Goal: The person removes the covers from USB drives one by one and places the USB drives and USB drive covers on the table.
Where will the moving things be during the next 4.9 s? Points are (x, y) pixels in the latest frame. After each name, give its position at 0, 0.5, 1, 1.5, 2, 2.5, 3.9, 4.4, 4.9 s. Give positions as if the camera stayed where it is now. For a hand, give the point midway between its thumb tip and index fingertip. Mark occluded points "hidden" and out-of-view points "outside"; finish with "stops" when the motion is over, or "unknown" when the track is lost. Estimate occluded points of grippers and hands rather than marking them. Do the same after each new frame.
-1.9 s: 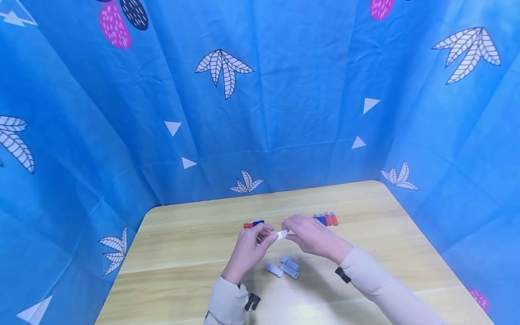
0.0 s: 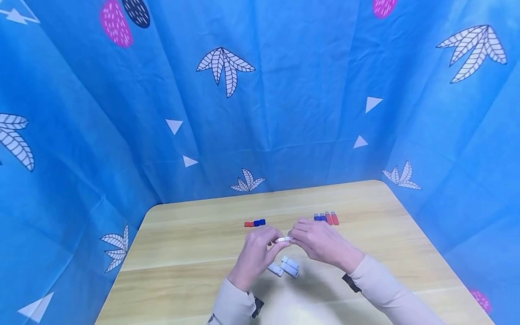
white USB drive: (287, 239) (285, 246) (322, 208) (306, 215) (311, 221) stops
white USB drive cover: (279, 240) (278, 249) (222, 243) hidden hidden hidden hidden hidden (269, 221)
white USB drive: (278, 271) (278, 271) (278, 271) (278, 271) (278, 271) (278, 271) (278, 271) (275, 266) (272, 262)
left hand: (283, 245) (279, 253) (229, 246) (242, 242) (243, 251) (255, 233) (272, 224) (268, 224) (266, 214)
right hand: (288, 243) (286, 250) (322, 214) (307, 223) (313, 228) (310, 232) (275, 269) (273, 273) (269, 265)

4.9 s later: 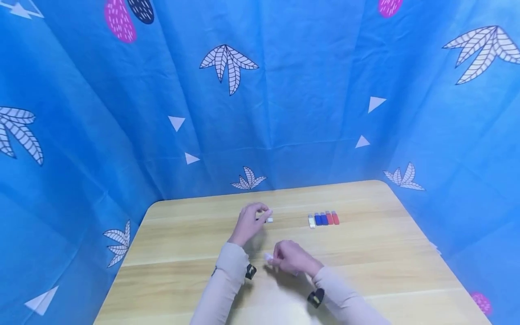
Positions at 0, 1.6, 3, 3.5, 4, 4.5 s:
white USB drive: (272, 261) (315, 229) (306, 225) stops
white USB drive cover: (267, 257) (234, 238) hidden hidden hidden hidden
left hand: (268, 212) (244, 243) (257, 227) (267, 226) (274, 215) (276, 220)
right hand: (269, 263) (311, 242) (301, 230) (304, 229) (309, 233) (300, 247)

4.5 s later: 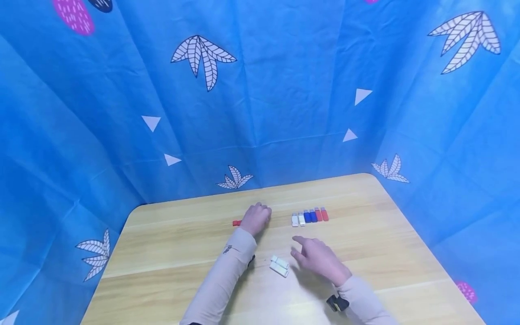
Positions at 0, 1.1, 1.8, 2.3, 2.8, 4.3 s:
white USB drive: (283, 263) (280, 257) (278, 245) (275, 253) (318, 222) (287, 223)
white USB drive cover: (275, 258) (275, 253) (271, 240) (266, 251) hidden (253, 226)
left hand: (263, 219) (232, 253) (271, 242) (270, 257) unknown
right hand: (288, 247) (278, 262) (275, 252) (273, 259) (315, 232) (282, 231)

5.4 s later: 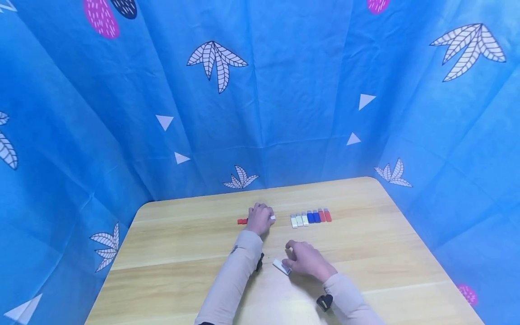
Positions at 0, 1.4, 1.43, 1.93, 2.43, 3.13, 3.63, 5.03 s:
white USB drive: (284, 268) (282, 241) (281, 241) (279, 247) (320, 226) (291, 217) (288, 222) (289, 222)
white USB drive cover: (276, 263) (271, 239) (271, 240) (268, 247) (228, 246) (241, 247) (250, 248) (280, 218)
left hand: (271, 220) (274, 239) (275, 240) (273, 252) (236, 250) (245, 244) (248, 251) (278, 220)
right hand: (281, 257) (278, 247) (277, 247) (274, 252) (318, 234) (291, 228) (284, 233) (310, 218)

